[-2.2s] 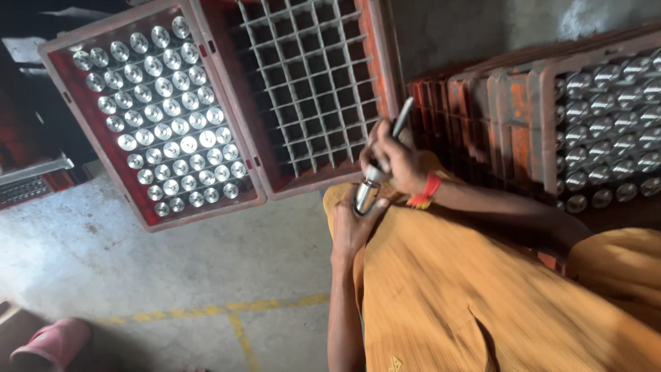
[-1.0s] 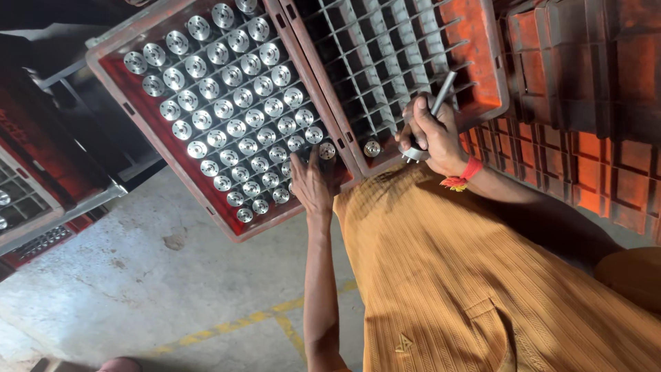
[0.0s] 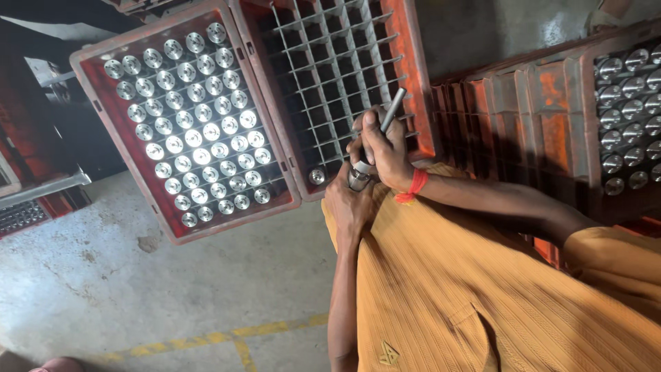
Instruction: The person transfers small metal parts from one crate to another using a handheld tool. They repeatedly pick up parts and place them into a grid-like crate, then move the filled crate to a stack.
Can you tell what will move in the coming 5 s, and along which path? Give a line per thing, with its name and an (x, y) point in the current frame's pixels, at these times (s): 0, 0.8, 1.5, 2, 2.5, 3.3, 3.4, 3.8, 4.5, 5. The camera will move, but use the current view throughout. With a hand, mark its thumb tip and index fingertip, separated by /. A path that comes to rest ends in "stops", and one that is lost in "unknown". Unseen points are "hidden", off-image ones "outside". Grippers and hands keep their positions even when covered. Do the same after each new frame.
metal pin wrench with rod handle: (379, 134) (405, 109) (382, 131) (375, 134) (399, 143) (427, 112) (423, 123) (408, 140) (381, 136) (399, 144)
shiny metal cylinder: (357, 181) (333, 169) stops
shiny metal cylinder: (262, 156) (262, 156) (265, 156) (321, 179) (382, 176) (355, 165) stops
shiny metal cylinder: (255, 138) (255, 138) (255, 138) (255, 138) (255, 138) (255, 138) (255, 138) (255, 138) (330, 173) (380, 176)
left hand: (376, 175)/(360, 169) (333, 180)/(334, 164) (277, 163)/(255, 153) (338, 174)/(328, 172) (402, 181)/(389, 174) (340, 185)/(349, 163) (336, 185)/(340, 169) (271, 154)/(248, 138) (343, 171)/(334, 167) (401, 180)/(386, 161)
right hand: (367, 116)/(360, 132) (404, 88)/(395, 102) (378, 111)/(370, 123) (368, 115)/(359, 128) (386, 128)/(382, 141) (431, 92)/(417, 103) (429, 101)/(413, 112) (396, 127)/(383, 145) (361, 132)/(353, 153) (379, 145)/(375, 163)

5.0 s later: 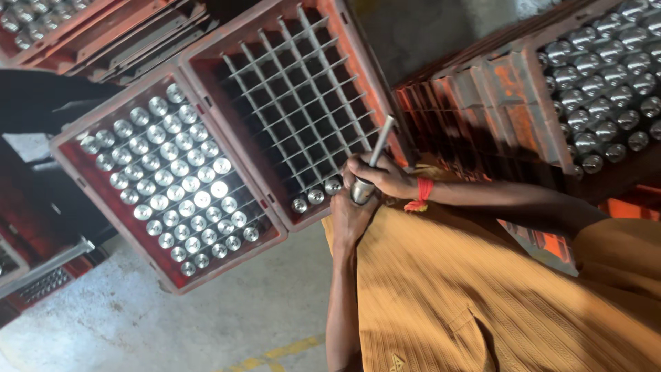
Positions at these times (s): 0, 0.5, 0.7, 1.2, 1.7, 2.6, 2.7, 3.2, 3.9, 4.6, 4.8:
metal pin wrench with rod handle: (373, 158) (409, 126) (418, 134) (376, 155) (357, 153) (411, 121) (411, 130) (393, 146) (353, 151) (425, 101) (427, 113)
shiny metal cylinder: (360, 192) (350, 179) stops
shiny metal cylinder: (221, 165) (221, 165) (221, 165) (225, 167) (317, 193) (365, 169) stops
shiny metal cylinder: (210, 149) (210, 149) (210, 149) (210, 149) (210, 149) (210, 149) (210, 149) (210, 148) (328, 192) (385, 157) (385, 157)
left hand: (382, 193)/(365, 176) (341, 194)/(341, 177) (290, 197)/(283, 186) (235, 169)/(218, 165) (329, 186)/(320, 186) (353, 191)/(361, 168) (333, 190)/(334, 179) (221, 142)/(204, 136) (343, 190)/(332, 181) (376, 188)/(380, 162) (360, 193)/(367, 176)
right hand: (353, 163)/(353, 180) (391, 120)/(383, 137) (409, 120)/(390, 131) (359, 152)/(353, 164) (332, 153)/(327, 150) (386, 121)/(383, 118) (387, 130)/(385, 126) (372, 144)/(370, 140) (329, 154)/(326, 152) (399, 101)/(395, 97) (402, 113)/(399, 108)

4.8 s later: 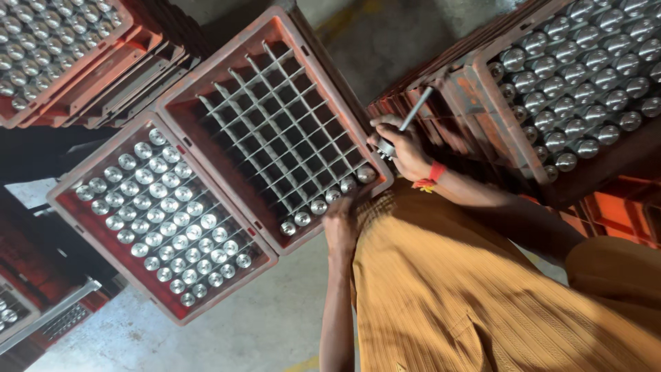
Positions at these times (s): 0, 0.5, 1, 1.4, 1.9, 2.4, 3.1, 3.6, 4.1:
metal pin wrench with rod handle: (403, 125) (389, 155) (371, 179) (333, 179) (352, 185) (370, 146) (376, 187) (358, 186) (335, 186)
shiny metal cylinder: (183, 169) (182, 169) (192, 230) (316, 220) (342, 214) (279, 211) stops
shiny metal cylinder: (170, 154) (170, 154) (170, 154) (170, 154) (170, 154) (170, 154) (177, 147) (216, 213) (322, 218)
left hand: (348, 208)/(352, 192) (196, 163)/(171, 158) (205, 227)/(200, 211) (334, 215)/(323, 207) (364, 210)/(348, 205) (295, 226)/(280, 205) (195, 139)/(167, 133) (225, 205)/(214, 193) (349, 217)/(334, 210)
right hand: (379, 127)/(376, 123) (369, 155)/(366, 150) (348, 179)/(345, 176) (310, 186)/(305, 186) (328, 191)/(323, 193) (346, 149)/(343, 146) (356, 185)/(352, 180) (337, 189)/(333, 186) (312, 191)/(307, 193)

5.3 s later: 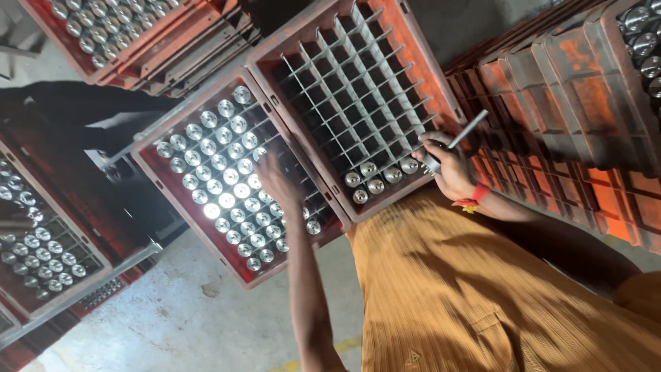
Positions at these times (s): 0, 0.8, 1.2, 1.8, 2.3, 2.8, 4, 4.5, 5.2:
metal pin wrench with rod handle: (450, 146) (426, 151) (418, 143) (441, 109) (457, 122) (431, 140) (449, 109) (463, 118) (431, 151)
shiny metal cylinder: (242, 95) (300, 165) (400, 182) (404, 172) (382, 159) stops
shiny metal cylinder: (300, 211) (300, 211) (300, 211) (300, 211) (300, 211) (300, 217) (419, 169) (397, 149) (397, 149)
shiny metal cylinder: (313, 227) (313, 227) (313, 227) (313, 227) (313, 227) (313, 227) (313, 227) (313, 227) (300, 250)
left hand: (282, 158)/(277, 140) (327, 154)/(315, 159) (419, 183)/(401, 176) (417, 175)/(391, 165) (355, 202)/(347, 194) (314, 215)/(289, 213) (431, 168)/(406, 157) (380, 196)/(380, 182) (308, 256)/(284, 253)
right hand: (427, 144)/(425, 139) (404, 152)/(399, 148) (392, 147)/(386, 148) (416, 116)/(410, 115) (433, 127)/(428, 124) (410, 144)/(405, 142) (424, 114)/(418, 112) (440, 120)/(438, 116) (406, 154)/(401, 153)

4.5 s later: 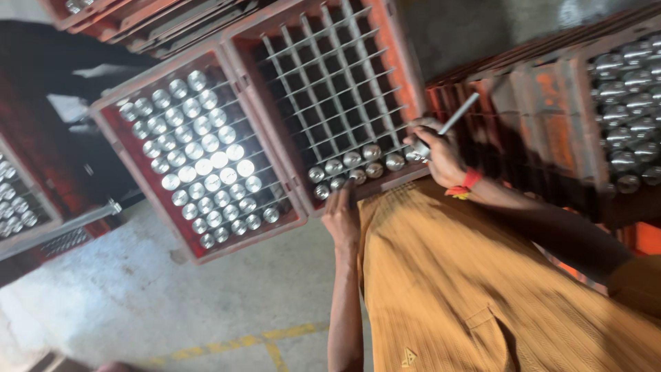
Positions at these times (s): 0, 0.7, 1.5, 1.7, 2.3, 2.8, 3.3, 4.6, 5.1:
metal pin wrench with rod handle: (441, 131) (403, 159) (410, 149) (438, 121) (443, 134) (410, 150) (379, 152) (427, 141) (410, 158)
shiny metal cylinder: (271, 215) (256, 235) (393, 181) (387, 170) (387, 142) stops
shiny metal cylinder: (253, 183) (253, 183) (253, 183) (253, 183) (253, 183) (231, 236) (359, 190) hidden (406, 136)
shiny metal cylinder: hidden hidden hidden hidden hidden hidden (251, 222) (251, 219) (217, 258)
left hand: (347, 194)/(348, 181) (264, 242)/(240, 235) (414, 185)/(396, 172) (400, 183)/(381, 165) (266, 204)/(250, 197) (242, 240)/(217, 228) (374, 191)/(358, 179) (265, 216)/(238, 208) (228, 257)/(207, 243)
right hand: (419, 130)/(417, 124) (380, 158)/(374, 156) (387, 149)/(382, 149) (412, 121)/(408, 117) (418, 132)/(415, 129) (387, 149)/(384, 145) (355, 155)/(349, 155) (407, 141)/(404, 137) (388, 157)/(385, 154)

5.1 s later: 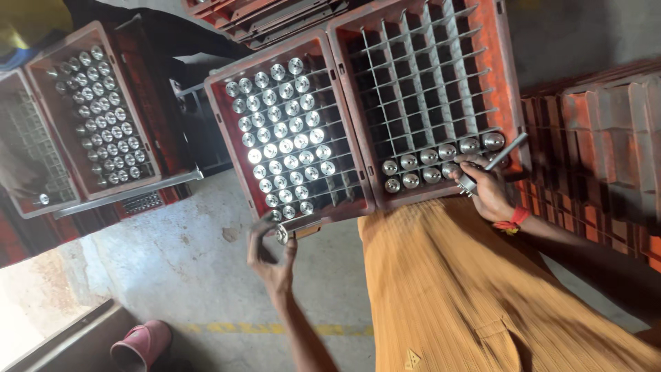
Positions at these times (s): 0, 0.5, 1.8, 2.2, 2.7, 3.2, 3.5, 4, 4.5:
metal pin wrench with rod handle: (487, 167) (459, 150) (495, 160) (477, 164) (459, 152) (473, 155) (480, 135) (498, 157) (474, 163)
shiny metal cylinder: (297, 228) (440, 185) (387, 152) stops
shiny metal cylinder: hidden hidden (320, 187) (313, 183) (416, 186) (446, 184) (441, 178) (406, 146) (406, 146)
left hand: (300, 233)/(282, 217) (452, 195)/(437, 181) (347, 190)/(329, 175) (325, 188)/(307, 179) (431, 189)/(418, 180) (465, 192)/(447, 174) (445, 186)/(429, 168) (381, 184)/(380, 173) (320, 191)/(297, 185)
right hand: (463, 164)/(460, 160) (435, 151)/(428, 149) (470, 155)/(468, 151) (452, 161)/(449, 156) (433, 152)/(427, 148) (445, 155)/(438, 157) (456, 135)/(452, 132) (474, 151)/(472, 146) (450, 160)/(447, 156)

